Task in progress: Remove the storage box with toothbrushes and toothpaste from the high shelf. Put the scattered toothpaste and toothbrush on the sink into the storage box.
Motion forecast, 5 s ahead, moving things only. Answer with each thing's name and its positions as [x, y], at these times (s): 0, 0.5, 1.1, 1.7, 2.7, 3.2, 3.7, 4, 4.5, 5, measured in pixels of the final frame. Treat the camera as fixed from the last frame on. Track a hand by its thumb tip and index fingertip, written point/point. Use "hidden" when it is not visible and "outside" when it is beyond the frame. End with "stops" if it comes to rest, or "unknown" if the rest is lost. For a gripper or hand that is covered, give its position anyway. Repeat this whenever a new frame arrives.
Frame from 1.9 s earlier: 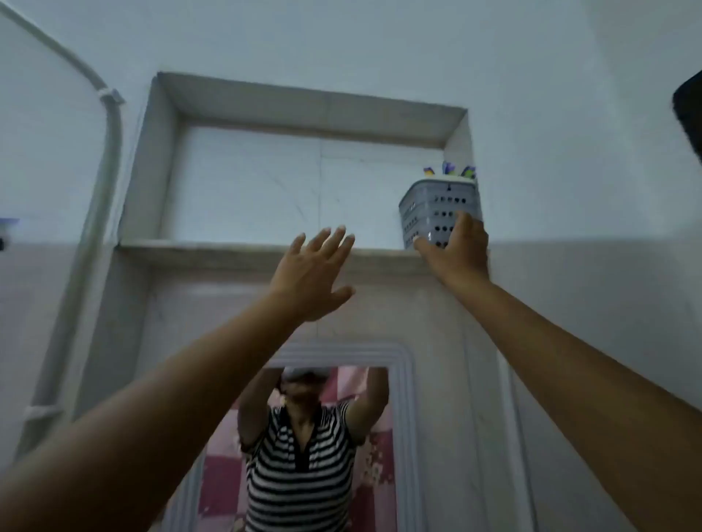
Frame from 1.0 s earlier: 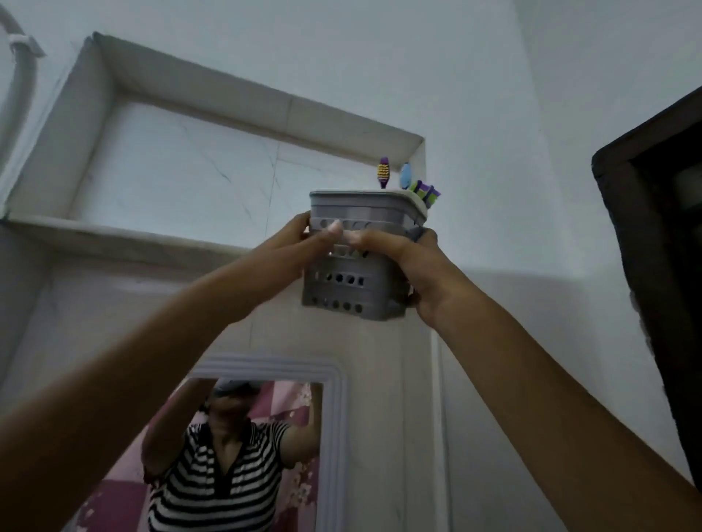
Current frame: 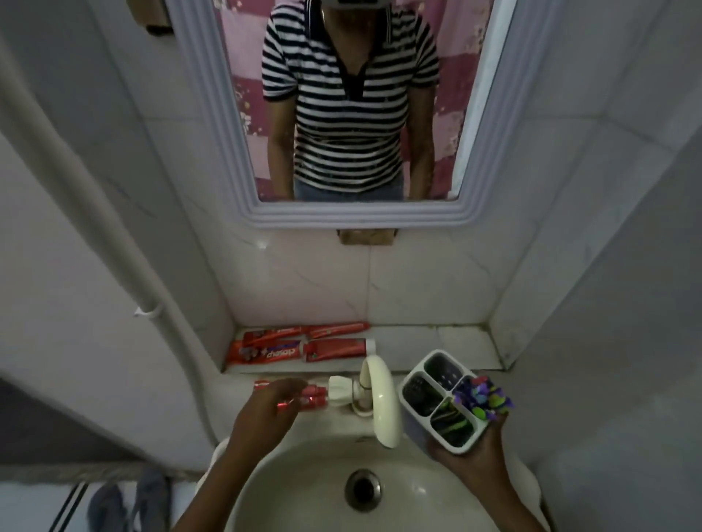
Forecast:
red toothpaste tube with white cap: [338, 349] [353, 345] [433, 353] [435, 367] [435, 369] [439, 371] [444, 372] [440, 370] [433, 367] [435, 367]
red Closeup toothpaste tube: [267, 352] [267, 352] [267, 352] [267, 352] [410, 352] [432, 389] [427, 390] [425, 391] stops
left hand: [301, 401]/[310, 387] [349, 353]/[354, 329] [425, 360]/[422, 335] [413, 334]/[413, 325] [391, 360]/[406, 332] [432, 366]/[439, 349] [431, 369]/[437, 351] unknown
right hand: [466, 385]/[437, 376] [450, 389]/[411, 386] [455, 379]/[421, 380] [462, 380]/[418, 383] [462, 382]/[432, 388] [444, 400]/[414, 390] [459, 380]/[430, 382] unknown

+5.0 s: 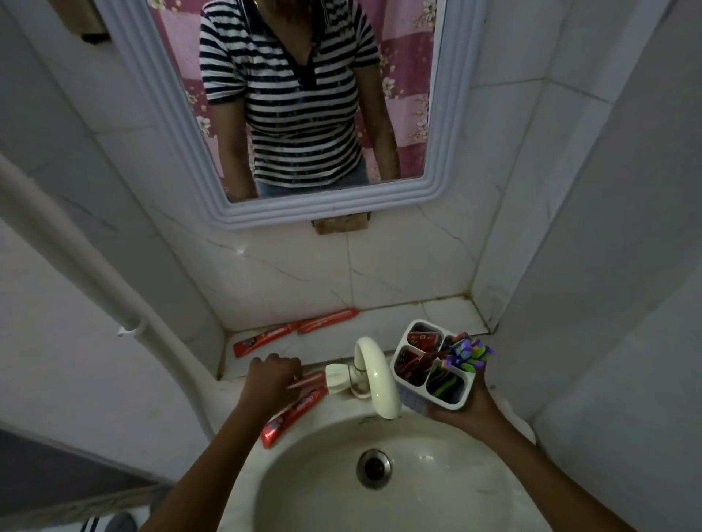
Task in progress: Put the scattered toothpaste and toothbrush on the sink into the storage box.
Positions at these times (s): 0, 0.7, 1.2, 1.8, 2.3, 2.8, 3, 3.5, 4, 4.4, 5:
small red toothpaste tube: [305, 381] [437, 329] [434, 333] [438, 333] hidden hidden hidden hidden hidden hidden hidden
small red toothpaste tube: [293, 415] [294, 416] [294, 416] [338, 299] [421, 358] [411, 360] [411, 360] hidden hidden hidden hidden
slim red toothpaste tube: [327, 320] [327, 320] [327, 320] [327, 320] [327, 320] [327, 320] [338, 313] [347, 328] [406, 273] [428, 329] [423, 331]
left hand: [303, 384]/[302, 378] [422, 318]/[435, 313] [301, 398]/[293, 389] [328, 302]/[328, 290] [416, 337]/[421, 326] [412, 336]/[407, 331] [339, 316]/[339, 303] [334, 339]/[342, 324] [407, 266]/[406, 257] [424, 325]/[426, 322] [270, 343]/[272, 329]

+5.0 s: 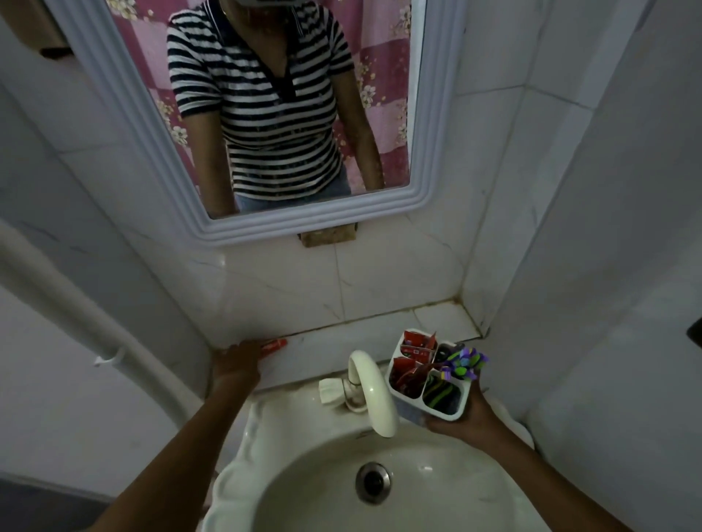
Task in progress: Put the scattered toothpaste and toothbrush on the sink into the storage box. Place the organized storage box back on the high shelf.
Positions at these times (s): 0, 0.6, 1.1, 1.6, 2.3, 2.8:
gray perforated toothbrush holder: [430, 378] [426, 387] [430, 397] [508, 232] hidden hidden
flattened red toothpaste tube: [263, 349] [431, 348] [429, 357] [524, 123] hidden hidden
left hand: [260, 360]/[262, 345] [422, 348]/[427, 334] [444, 372]/[436, 342] [464, 220]/[484, 189] unknown
right hand: [445, 364]/[411, 375] [441, 363]/[426, 372] [423, 408]/[425, 376] [507, 239]/[538, 172] unknown

